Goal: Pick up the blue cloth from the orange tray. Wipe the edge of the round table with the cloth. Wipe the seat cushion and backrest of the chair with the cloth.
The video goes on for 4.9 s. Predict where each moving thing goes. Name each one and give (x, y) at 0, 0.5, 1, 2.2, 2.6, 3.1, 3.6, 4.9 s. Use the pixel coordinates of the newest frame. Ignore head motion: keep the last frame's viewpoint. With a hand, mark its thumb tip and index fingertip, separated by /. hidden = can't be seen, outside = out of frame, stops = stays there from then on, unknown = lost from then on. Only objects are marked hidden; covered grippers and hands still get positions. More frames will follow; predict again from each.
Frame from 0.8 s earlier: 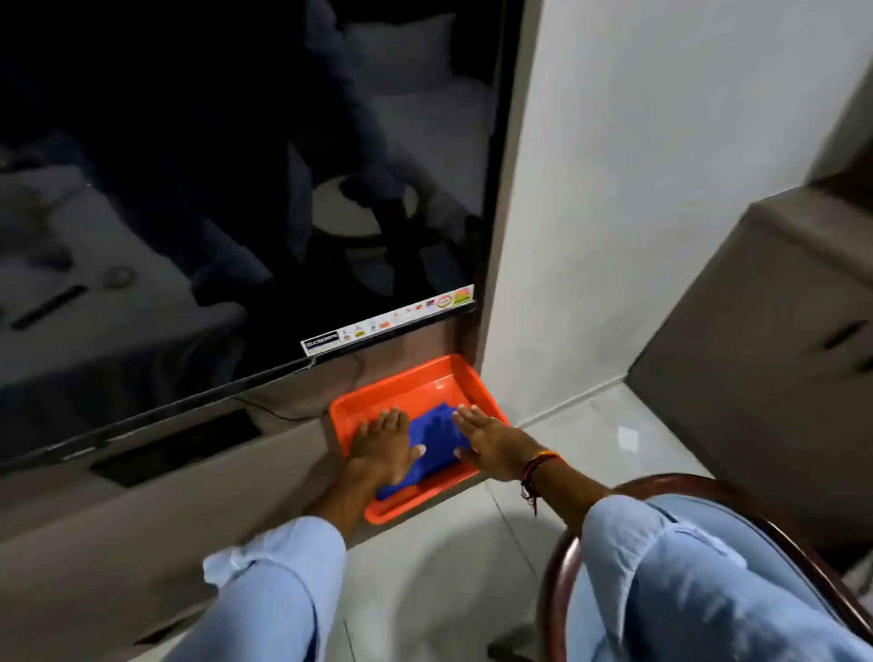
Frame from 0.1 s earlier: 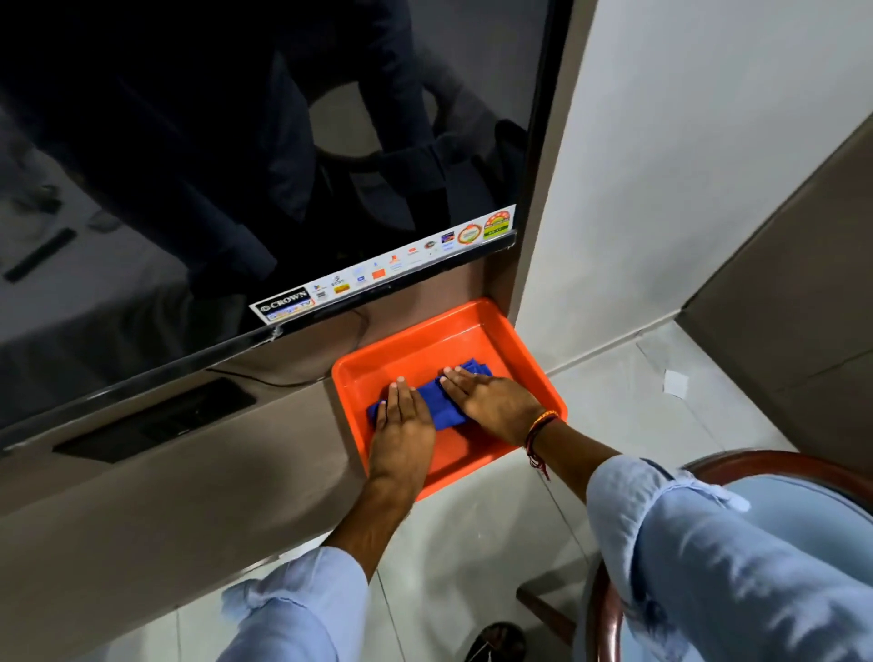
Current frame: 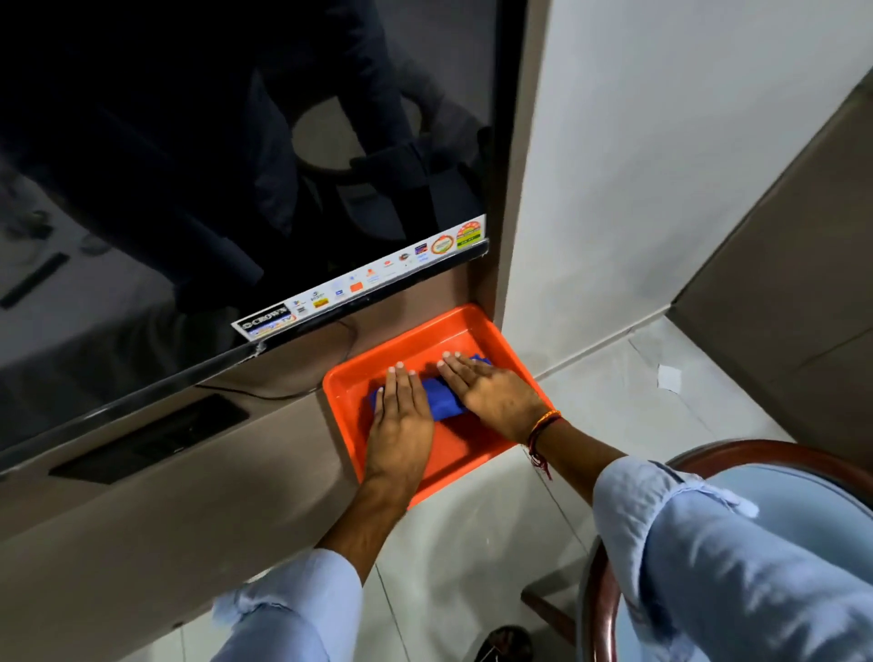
blue cloth: (436, 396) (854, 449) outside outside outside outside outside outside
left hand: (413, 412)/(409, 384) (792, 450)/(797, 409) outside outside outside outside outside outside
right hand: (469, 383)/(445, 360) outside outside outside outside outside outside outside

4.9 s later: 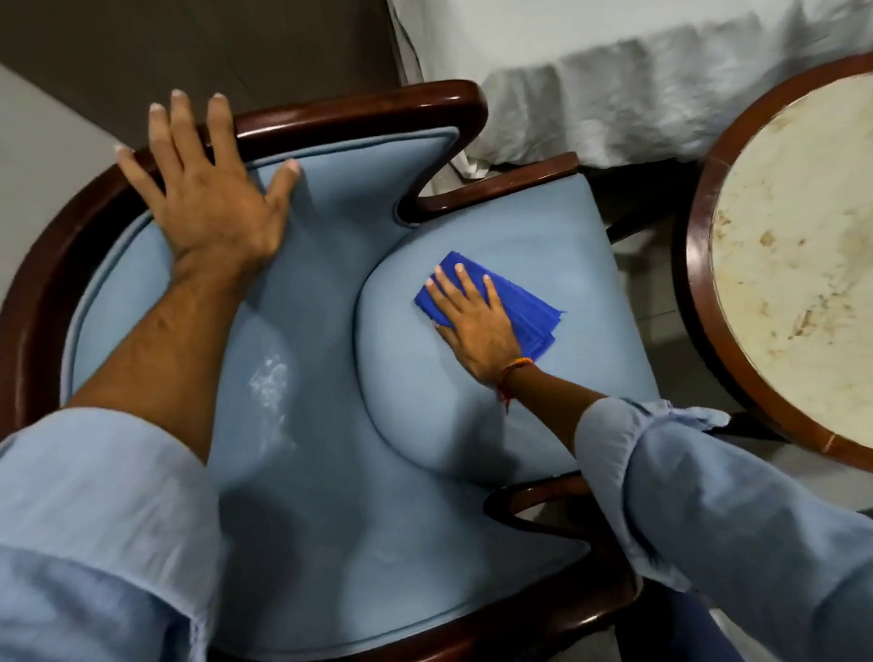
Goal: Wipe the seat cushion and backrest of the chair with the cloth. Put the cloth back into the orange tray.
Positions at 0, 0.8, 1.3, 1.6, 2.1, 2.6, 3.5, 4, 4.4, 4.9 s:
blue cloth: (490, 308) (541, 268) (456, 341) (503, 391) (403, 318) (276, 380) (281, 319) (248, 465) (237, 463) outside
left hand: (291, 159)/(208, 96) (301, 155)/(211, 98) (300, 157)/(213, 102) (293, 159)/(209, 91) (126, 337)/(38, 243) (122, 329)/(35, 242) (115, 322)/(30, 240) (128, 347)/(108, 306) (187, 443)/(175, 436) outside
right hand: (438, 325)/(436, 284) (499, 281)/(490, 243) (421, 389)/(396, 362) (481, 444)/(454, 410) (403, 293)/(397, 286) (244, 411)/(254, 354) (243, 323)/(282, 282) (228, 505)/(210, 453) (193, 538)/(236, 414) (60, 245)/(60, 317)

